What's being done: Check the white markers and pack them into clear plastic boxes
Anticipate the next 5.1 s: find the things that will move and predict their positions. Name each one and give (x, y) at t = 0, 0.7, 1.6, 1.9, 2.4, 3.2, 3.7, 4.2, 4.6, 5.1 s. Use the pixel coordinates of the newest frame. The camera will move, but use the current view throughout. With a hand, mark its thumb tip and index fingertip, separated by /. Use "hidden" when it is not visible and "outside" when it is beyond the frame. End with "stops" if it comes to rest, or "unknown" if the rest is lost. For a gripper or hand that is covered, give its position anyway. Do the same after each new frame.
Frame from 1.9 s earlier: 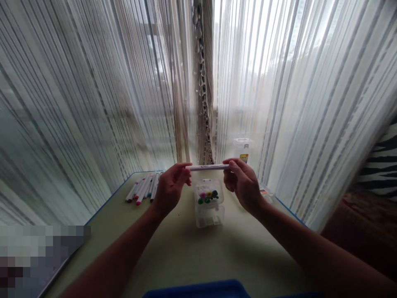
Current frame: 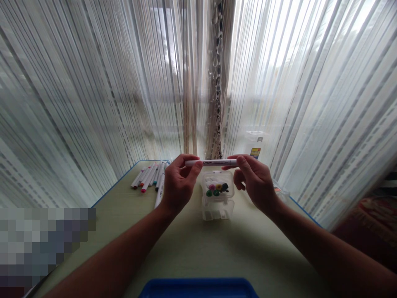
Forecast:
left hand: (204, 164)/(199, 163) (189, 157)/(197, 155) (199, 160)/(200, 164) (189, 156)/(196, 159) (204, 162)/(197, 162) (205, 163)/(198, 163) (193, 154)/(197, 158) (197, 158)/(197, 157) (201, 160)/(197, 161) (197, 158)/(197, 159)
right hand: (237, 157)/(229, 162) (241, 155)/(229, 157) (235, 160)/(231, 161) (242, 153)/(234, 157) (231, 162)/(232, 159) (232, 160)/(233, 160) (241, 153)/(232, 156) (241, 152)/(235, 155) (234, 158)/(232, 159) (237, 157)/(231, 159)

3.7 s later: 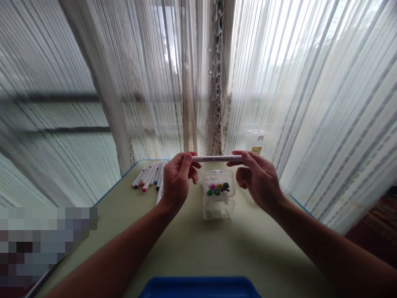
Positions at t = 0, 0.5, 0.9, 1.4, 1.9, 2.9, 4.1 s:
left hand: (194, 153)/(197, 157) (198, 157)/(197, 156) (201, 159)/(198, 160) (197, 157)/(198, 158) (196, 157)/(198, 156) (203, 162)/(201, 160) (195, 162)/(196, 160)
right hand: (241, 152)/(233, 155) (242, 150)/(235, 153) (235, 157)/(233, 158) (237, 155)/(231, 158) (234, 158)/(232, 157) (241, 159)/(235, 154) (235, 166)/(234, 163)

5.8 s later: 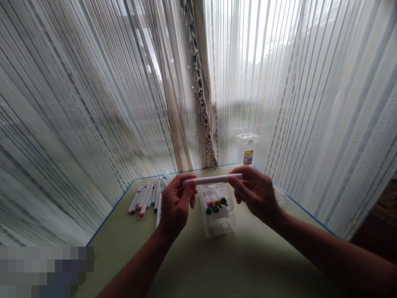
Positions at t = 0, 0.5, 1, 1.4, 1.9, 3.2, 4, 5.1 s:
left hand: (197, 182)/(196, 180) (185, 177)/(193, 174) (183, 176)/(191, 176) (191, 178)/(193, 179) (195, 180)/(193, 180) (185, 176)/(194, 174) (201, 183)/(196, 182) (200, 183)/(197, 177)
right hand: (228, 180)/(231, 181) (238, 170)/(228, 174) (237, 169)/(228, 174) (231, 174)/(228, 175) (227, 178)/(229, 181) (238, 167)/(230, 171) (223, 182)/(230, 177) (224, 180)/(228, 176)

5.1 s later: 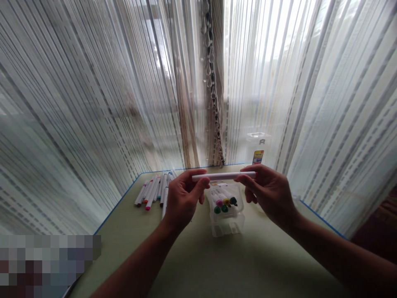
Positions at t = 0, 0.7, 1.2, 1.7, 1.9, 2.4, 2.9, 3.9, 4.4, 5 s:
left hand: (211, 179)/(207, 173) (209, 177)/(206, 173) (200, 172)/(204, 170) (200, 173)/(204, 170) (206, 176)/(206, 172) (213, 181)/(207, 178) (201, 172)/(204, 170) (211, 179)/(206, 175) (200, 172)/(205, 172) (210, 178)/(209, 176)
right hand: (237, 178)/(241, 174) (239, 176)/(240, 175) (246, 169)/(239, 171) (252, 165)/(241, 172) (251, 166)/(243, 175) (238, 179)/(241, 175) (252, 166)/(241, 168) (240, 174)/(241, 176) (247, 168)/(241, 172) (239, 177)/(237, 173)

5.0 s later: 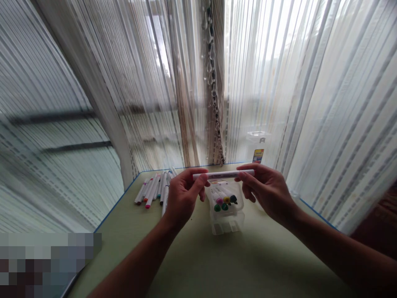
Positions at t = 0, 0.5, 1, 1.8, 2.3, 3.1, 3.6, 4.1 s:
left hand: (210, 176)/(209, 174) (205, 174)/(201, 172) (206, 174)/(201, 171) (201, 171)/(201, 169) (200, 169)/(200, 167) (204, 172)/(202, 167) (215, 181)/(211, 168) (221, 186)/(216, 170)
right hand: (239, 174)/(237, 171) (239, 175)/(240, 168) (239, 171)/(238, 173) (244, 169)/(241, 166) (247, 166)/(244, 165) (248, 162)/(244, 172) stops

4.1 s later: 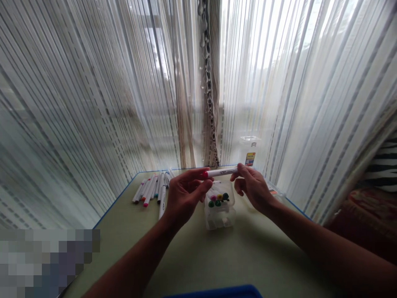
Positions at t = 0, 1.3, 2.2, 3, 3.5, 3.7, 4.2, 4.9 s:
left hand: (215, 184)/(211, 170) (197, 170)/(195, 170) (210, 182)/(208, 170) (200, 175)/(200, 171) (199, 174)/(199, 172) stops
right hand: (238, 163)/(236, 175) (230, 185)/(233, 176) (234, 170)/(231, 170) (239, 167)/(237, 168) stops

